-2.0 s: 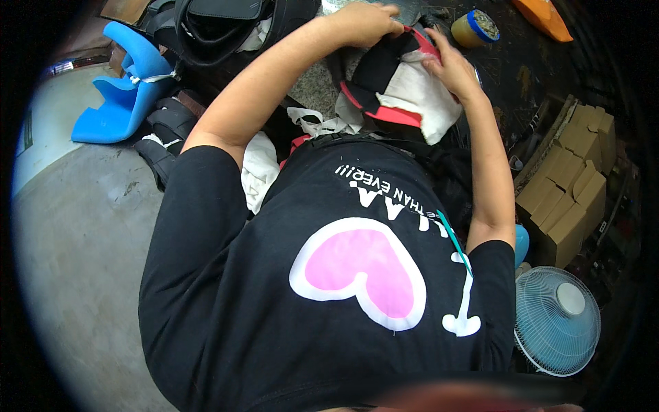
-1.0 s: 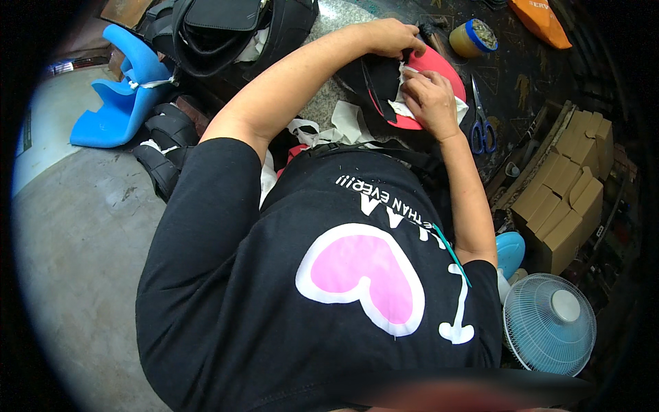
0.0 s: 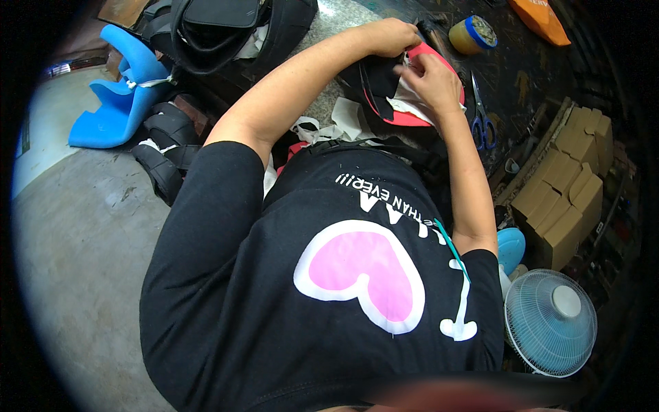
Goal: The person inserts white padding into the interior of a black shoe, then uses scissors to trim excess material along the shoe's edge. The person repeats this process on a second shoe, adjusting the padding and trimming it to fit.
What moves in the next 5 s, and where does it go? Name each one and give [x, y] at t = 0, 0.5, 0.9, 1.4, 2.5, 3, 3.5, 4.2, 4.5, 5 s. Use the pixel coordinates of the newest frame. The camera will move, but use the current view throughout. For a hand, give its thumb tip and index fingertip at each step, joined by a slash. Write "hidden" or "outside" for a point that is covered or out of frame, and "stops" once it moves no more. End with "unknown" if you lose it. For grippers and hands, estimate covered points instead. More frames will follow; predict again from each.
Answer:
black and red shoe upper with white lining: [397, 78] [398, 77] [398, 79] [397, 80] [382, 66] [388, 68] [391, 67] [389, 71] [390, 70] [407, 60]
left hand: [402, 48]/[414, 45] [395, 49]/[402, 46] [402, 53]/[411, 50] [391, 109]/[389, 84] [380, 84]/[388, 62] [379, 86]/[394, 68] [392, 87]/[408, 68] [378, 101]/[388, 82] [369, 74]/[373, 54] [388, 82]/[398, 70]
right hand: [404, 67]/[414, 65] [407, 60]/[416, 56] [405, 54]/[414, 50] [408, 52]/[415, 49] [407, 57]/[414, 67] [416, 65]/[426, 72] [416, 63]/[430, 62] [424, 61]/[432, 63] [425, 59]/[433, 60] [455, 38]/[452, 26]

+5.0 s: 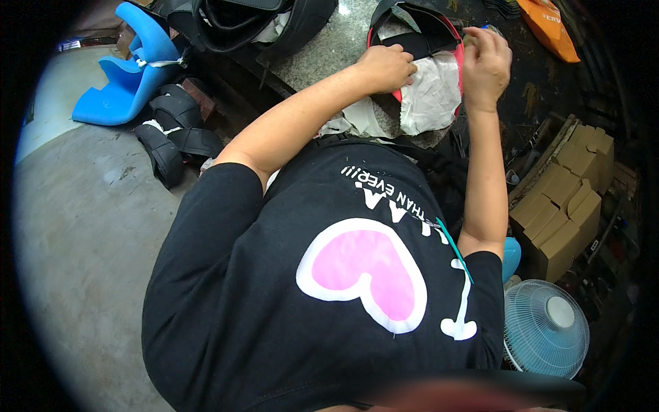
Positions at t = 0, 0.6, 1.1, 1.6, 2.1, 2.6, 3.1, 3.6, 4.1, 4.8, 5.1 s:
black and red shoe upper with white lining: [420, 62] [413, 64] [413, 62] [411, 64] [409, 65] [410, 69] [406, 69] [409, 69] [411, 67] [417, 64] [416, 65]
blue-handled scissors: [488, 124] [488, 124] [488, 124] [488, 124] [488, 124] [486, 117] [503, 111] [419, 116] [509, 125] [500, 125] [500, 125]
left hand: [400, 81]/[410, 70] [379, 75]/[384, 72] [392, 64]/[385, 57] [390, 63]/[382, 60] [386, 70]/[379, 71] [384, 82]/[392, 75] [388, 66]/[386, 61] [394, 62]/[390, 56] [376, 62]/[388, 57] [403, 61]/[396, 56] [405, 77]/[407, 61]
right hand: [469, 44]/[468, 32] [422, 78]/[416, 59] [418, 76]/[408, 62] [414, 81]/[401, 67] [405, 84]/[402, 70] [485, 112]/[490, 112] [496, 131]/[496, 119] [421, 132]/[440, 126] [506, 133]/[514, 140] [406, 76]/[415, 69] [426, 66]/[417, 66]

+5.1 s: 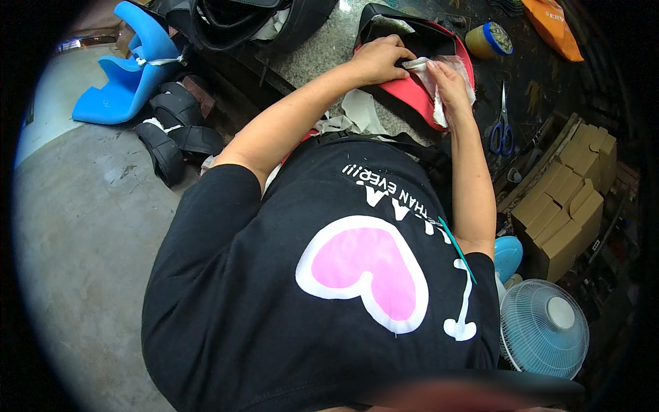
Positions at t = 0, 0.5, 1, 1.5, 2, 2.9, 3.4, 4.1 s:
left hand: [407, 74]/[409, 58] [410, 63]/[408, 48] [400, 83]/[388, 66] [393, 64]/[388, 62] [392, 64]/[390, 62] [387, 68]/[383, 65] [387, 64]/[382, 62] [373, 52]/[366, 54]
right hand: [429, 63]/[419, 63] [424, 66]/[417, 68] [413, 69]/[408, 68] [420, 74]/[412, 73] [416, 83]/[398, 73] [411, 85]/[394, 74] [407, 84]/[389, 75] [404, 87]/[385, 78]

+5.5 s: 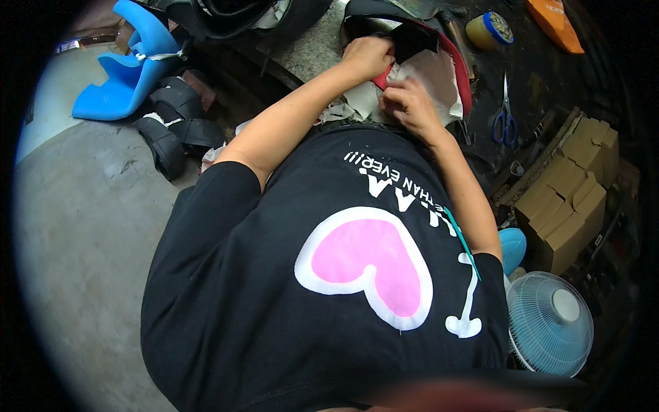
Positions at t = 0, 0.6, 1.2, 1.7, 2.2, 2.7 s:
blue-handled scissors: [506, 112] [506, 114] [429, 115] [445, 94] [448, 80] [446, 74]
right hand: [394, 102]/[387, 95] [501, 130]/[509, 130] [446, 142]/[445, 133] [456, 114]/[468, 97] [464, 99]/[469, 79] [462, 87]/[463, 67]

